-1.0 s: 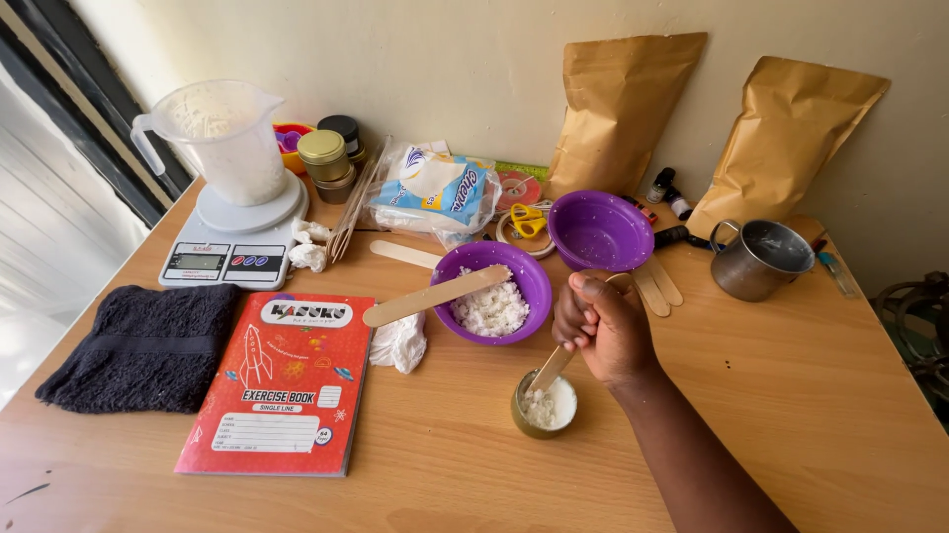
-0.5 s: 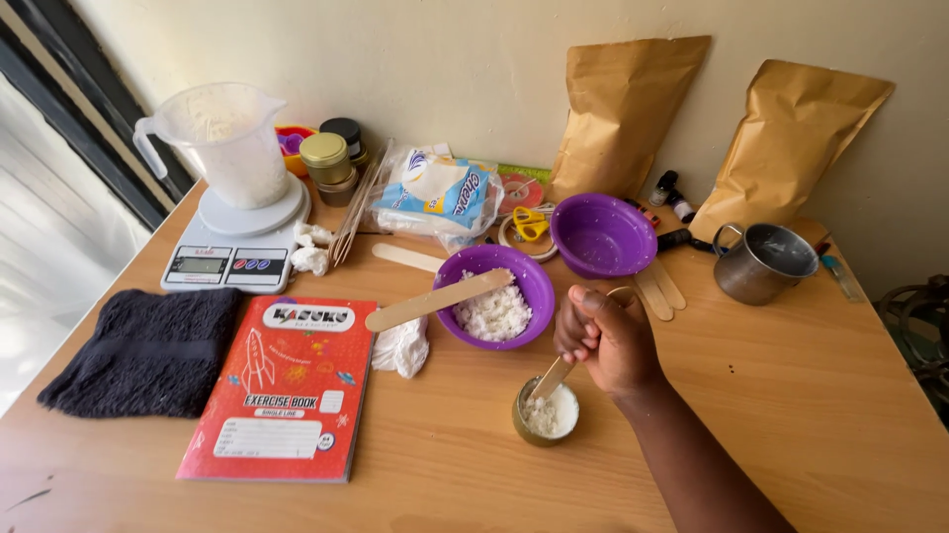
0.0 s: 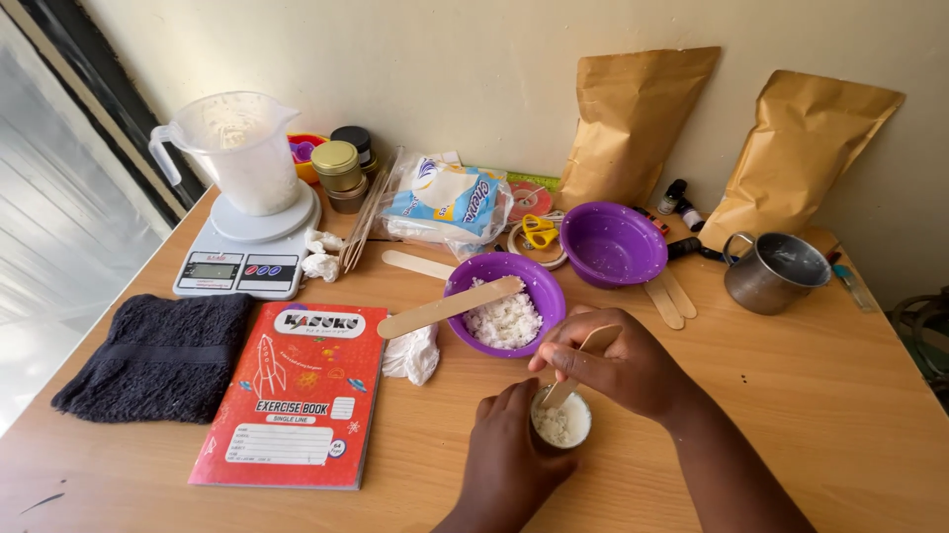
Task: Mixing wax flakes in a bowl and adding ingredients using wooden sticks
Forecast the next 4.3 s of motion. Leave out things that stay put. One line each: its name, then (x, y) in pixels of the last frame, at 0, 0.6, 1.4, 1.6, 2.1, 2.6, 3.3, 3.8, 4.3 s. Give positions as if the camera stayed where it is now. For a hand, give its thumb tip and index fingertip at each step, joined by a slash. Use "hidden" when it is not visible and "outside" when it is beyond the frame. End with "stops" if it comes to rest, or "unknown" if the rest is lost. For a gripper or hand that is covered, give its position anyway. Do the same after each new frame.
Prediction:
wide wooden craft stick: (580, 366) (626, 314) (601, 315) (595, 313) (549, 339) (565, 331) (555, 346) (568, 335) (539, 346)
small open gold tin: (558, 420) (503, 286) (502, 299) (505, 301) (494, 293) (491, 298) stops
left hand: (573, 459)/(538, 382) (501, 319)/(491, 253) (495, 336)/(493, 267) (493, 337)/(497, 270) (477, 333)/(493, 267) (476, 328)/(493, 265) (491, 312)/(503, 270) (480, 325)/(502, 269) (481, 317)/(492, 269)
right hand: (543, 348)/(540, 375) (598, 300)/(585, 290) (598, 297)/(597, 302) (601, 294)/(595, 305) (536, 330)/(530, 341) (546, 324)/(539, 326) (540, 347)/(523, 347) (561, 341)/(541, 339) (544, 378)/(507, 360)

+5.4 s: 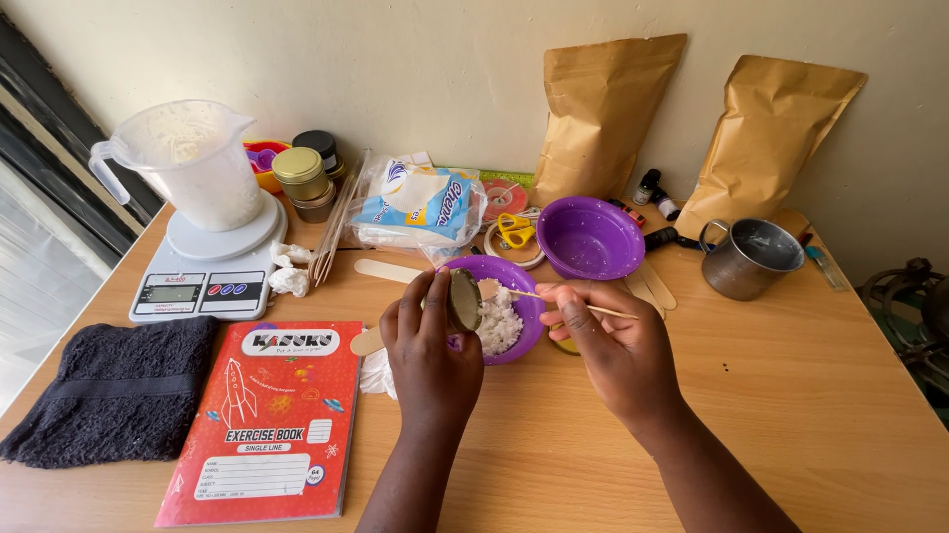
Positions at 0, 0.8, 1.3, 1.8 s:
wide wooden craft stick: (571, 302) (526, 365) (573, 312) (552, 339)
left hand: (454, 333)/(443, 269) (456, 320)/(463, 275) (458, 332)/(434, 277) (463, 336)/(468, 278)
right hand: (558, 298)/(540, 297) (535, 395)/(508, 378) (564, 325)/(557, 300) (550, 354)/(540, 328)

